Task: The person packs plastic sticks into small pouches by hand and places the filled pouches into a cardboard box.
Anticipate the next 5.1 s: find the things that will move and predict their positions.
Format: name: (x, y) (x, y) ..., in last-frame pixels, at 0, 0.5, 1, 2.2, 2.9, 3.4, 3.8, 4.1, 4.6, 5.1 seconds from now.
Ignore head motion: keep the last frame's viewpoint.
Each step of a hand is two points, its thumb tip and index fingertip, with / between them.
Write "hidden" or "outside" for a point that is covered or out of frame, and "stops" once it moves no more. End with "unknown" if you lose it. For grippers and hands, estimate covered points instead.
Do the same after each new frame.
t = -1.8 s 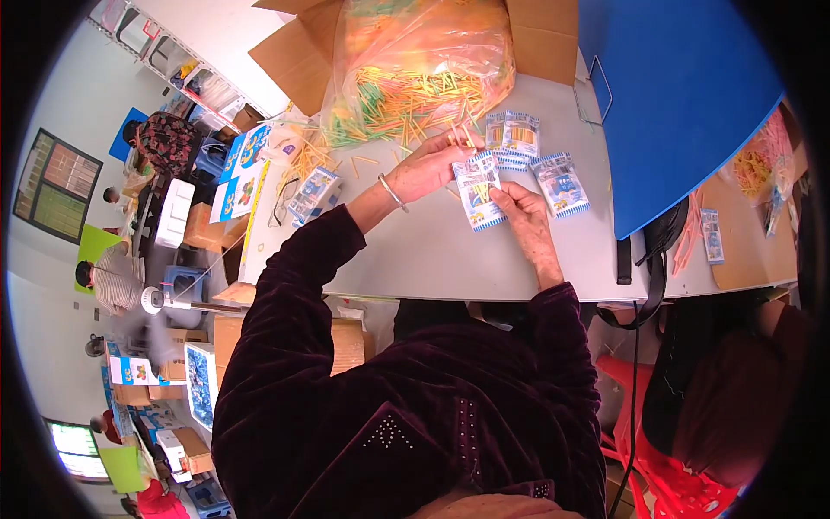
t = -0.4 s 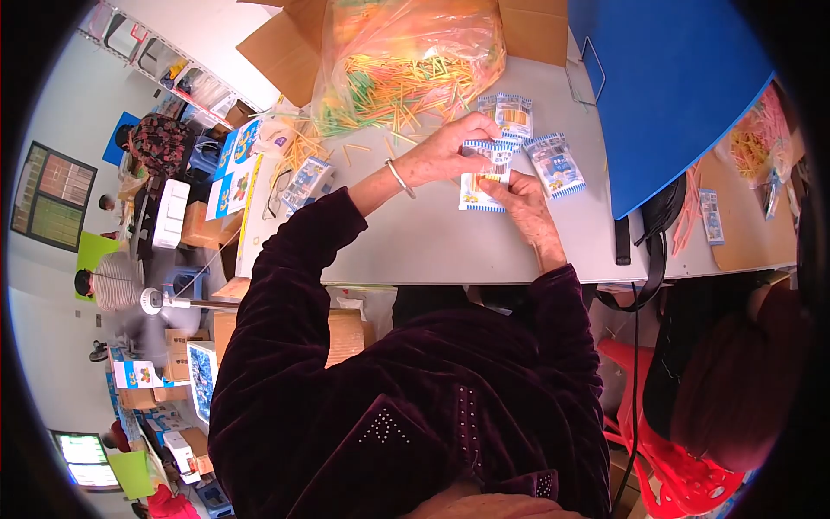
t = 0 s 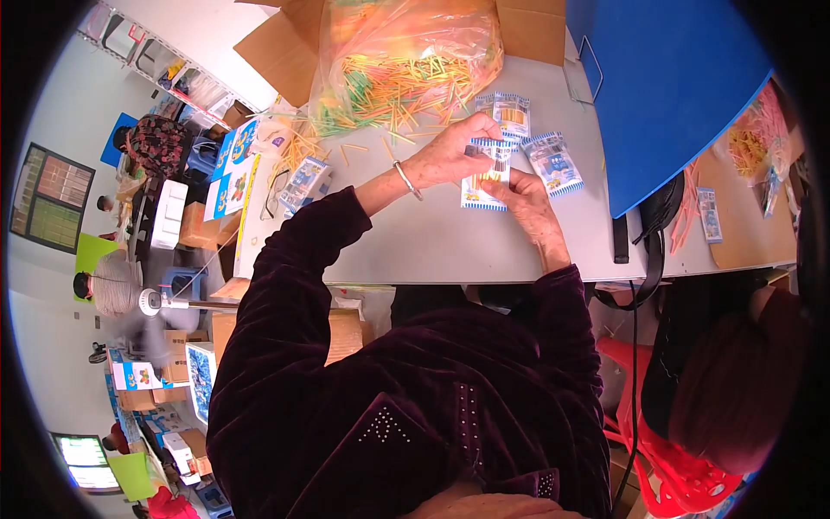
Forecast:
blue and white pouch: (486, 174) (494, 176) (508, 117) stops
blue and white pouch: (552, 163) (552, 163) (550, 164) (467, 211) (515, 178) (543, 167) stops
pink plastic stick: hidden hidden (473, 154) (473, 154) (473, 154) (473, 154) (473, 154) (476, 152) (460, 150) (445, 148)
left hand: (489, 167)/(499, 138) (486, 172)/(496, 144) (497, 103)/(498, 78) (462, 192)/(461, 186) (459, 130)/(462, 120) (441, 191)/(457, 178) (454, 143)/(456, 136) (463, 151)/(470, 146) (447, 179)/(451, 168) (410, 169)/(427, 149)
right hand: (488, 185)/(480, 175) (493, 187)/(485, 178) (557, 160)/(573, 154) (477, 207)/(481, 203) (526, 185)/(532, 201) (548, 180)/(547, 194) stops

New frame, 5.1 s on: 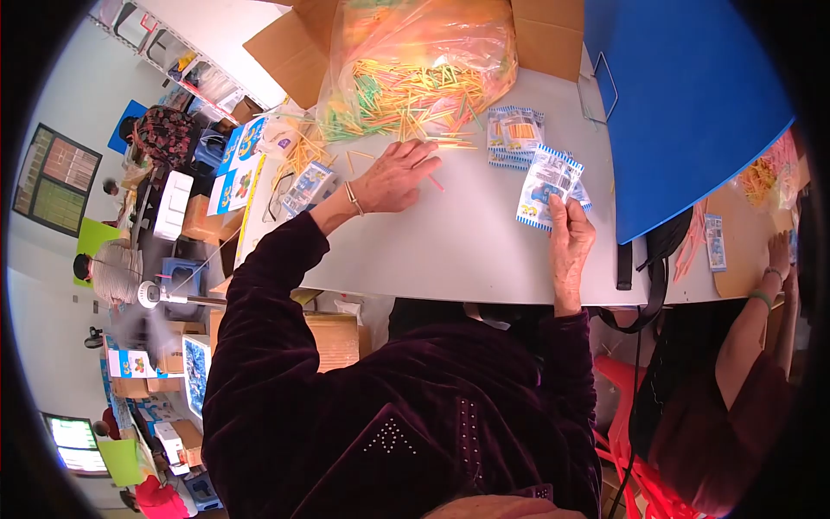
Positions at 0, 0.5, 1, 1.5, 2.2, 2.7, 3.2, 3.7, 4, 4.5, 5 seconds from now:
left hand: (415, 182)/(434, 163) (442, 133)/(461, 112) (438, 124)/(455, 110) (438, 129)/(451, 114) (444, 121)/(460, 110) (408, 150)/(427, 109) (425, 131)/(430, 107) (426, 132)/(442, 107) (422, 135)/(447, 118) (424, 128)/(448, 111) (430, 118)/(444, 104)

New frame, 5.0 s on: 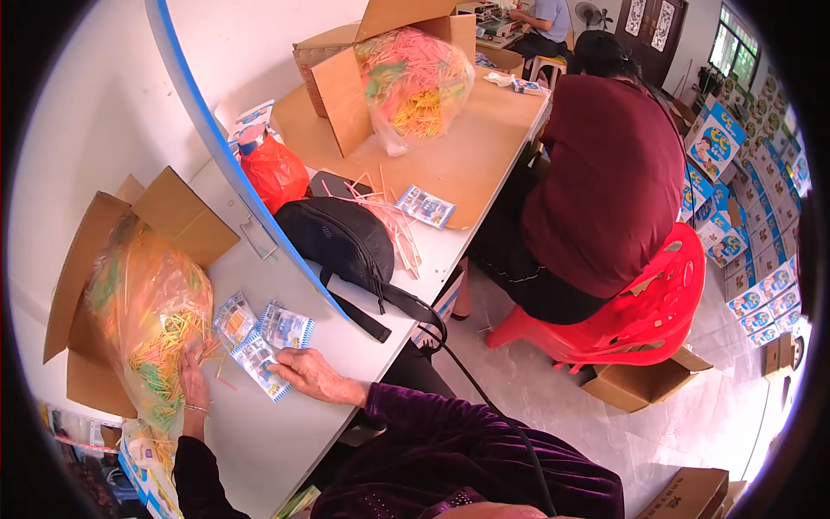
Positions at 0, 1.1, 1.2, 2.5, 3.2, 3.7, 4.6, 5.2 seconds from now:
blue and white pouch: (261, 363) (225, 352) (224, 353) (225, 358) (244, 376) (253, 388) (251, 389) (267, 382)
bunch of yellow plastic sticks: hidden hidden hidden hidden (209, 375) (197, 372) (252, 392) hidden
left hand: (193, 364)/(190, 346) (218, 367)/(214, 354) (217, 368)/(213, 354) (220, 370)/(222, 359) (188, 360)/(193, 354) (175, 353)/(193, 350) (237, 384)/(232, 366) (227, 393)/(219, 373)
right hand: (274, 369)/(286, 368) (230, 359)/(223, 359) (230, 359)/(223, 359) (230, 360)/(226, 362) (250, 372)/(249, 375) (259, 384)/(258, 389) (259, 385)/(257, 385) (267, 386)/(266, 386)

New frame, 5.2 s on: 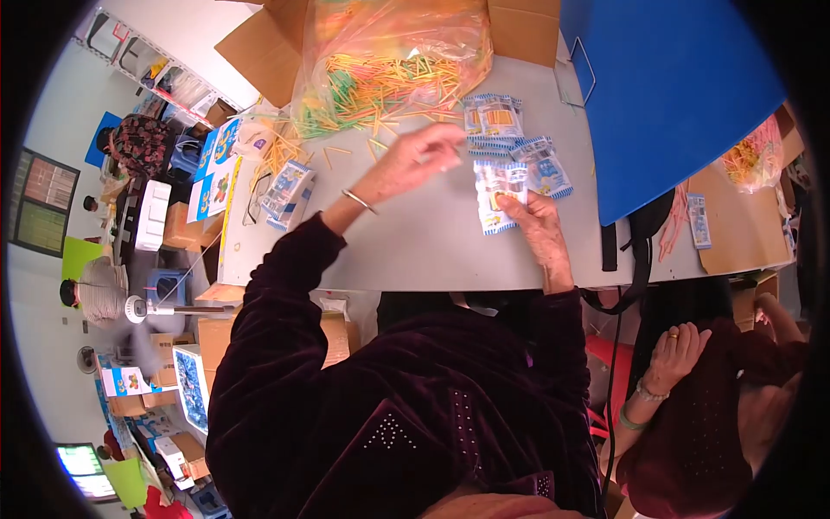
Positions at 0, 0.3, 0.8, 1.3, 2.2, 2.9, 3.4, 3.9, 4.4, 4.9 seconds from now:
small bunch of yellow plastic sticks: hidden hidden hidden (419, 118) (429, 115) (489, 142) (508, 185) hidden hidden hidden
left hand: (449, 164)/(459, 142) (365, 155)/(388, 136) (392, 139)/(402, 130) (410, 126)/(417, 123) (414, 122)/(429, 103) (490, 147)/(501, 132) (496, 167)/(504, 160) (501, 160)/(510, 152) (493, 175)/(500, 173) (493, 157)/(502, 140)

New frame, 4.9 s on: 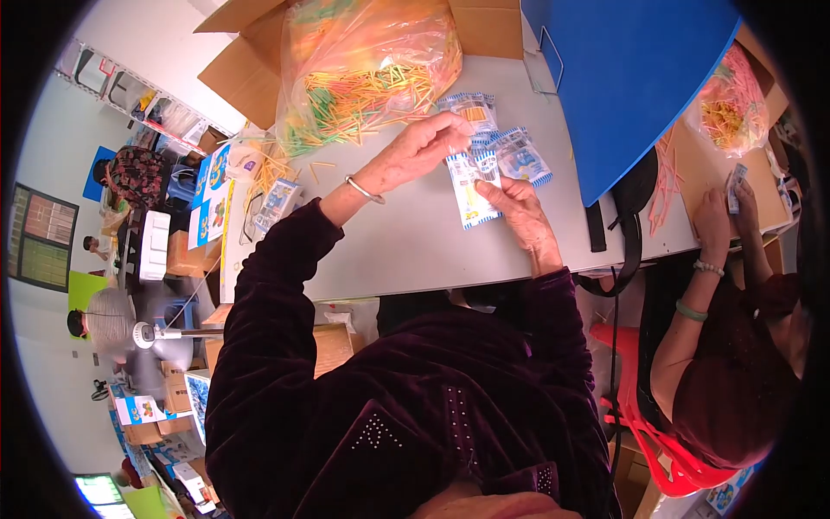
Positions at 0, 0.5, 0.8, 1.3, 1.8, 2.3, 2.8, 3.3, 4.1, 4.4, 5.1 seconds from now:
blue and white pouch: (476, 187) (472, 188) (472, 177) (474, 168) (476, 116) (468, 114) stops
blue and white pouch: (520, 157) (520, 157) (520, 157) (520, 157) (515, 158) (488, 173) (447, 201) (427, 201) stops
left hand: (463, 151)/(471, 134) (468, 176)/(484, 147) (470, 167)/(481, 138) (473, 159)/(487, 130) (476, 116)/(479, 91) (477, 163)/(481, 155) (432, 193)/(433, 184) (406, 180)/(409, 175) (363, 101)/(366, 93) (363, 103)/(364, 94) (318, 100)/(326, 95)
right hand: (479, 188)/(468, 190) (478, 192)/(467, 189) (477, 190)/(468, 185) (477, 183)/(470, 176) (526, 161)/(540, 154) (490, 178)/(505, 158) (458, 199)/(463, 197) (440, 193)/(446, 194) stops

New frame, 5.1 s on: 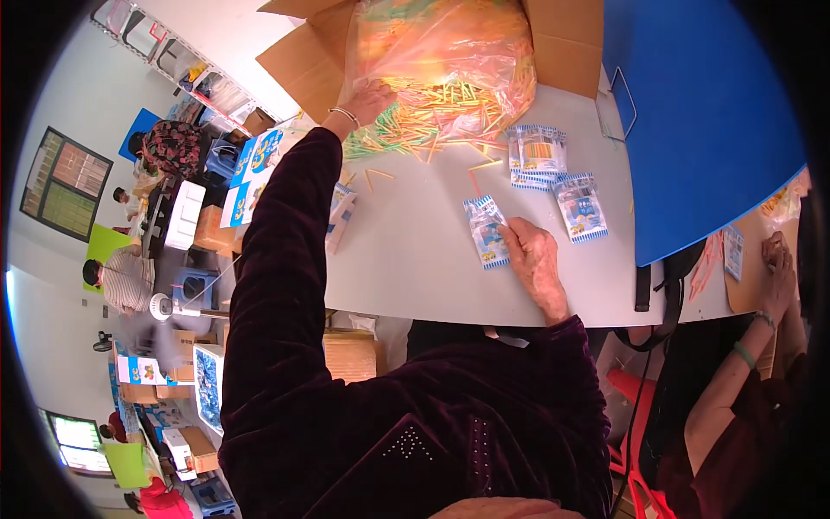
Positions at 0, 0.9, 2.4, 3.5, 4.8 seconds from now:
blue and white pouch: (489, 232) (488, 232) (507, 218) (503, 248) (512, 223)
bunch of green plastic sticks: hidden hidden (430, 114) (492, 174) (509, 231)
left hand: (382, 104)/(390, 100) (394, 95)/(399, 89) (433, 98)/(438, 101) (504, 169)/(516, 167) (506, 203)/(517, 190)
right hand: (506, 229)/(508, 229) (505, 228)/(512, 230) (521, 217)/(516, 228) (518, 244)/(508, 245) (524, 229)/(515, 219)

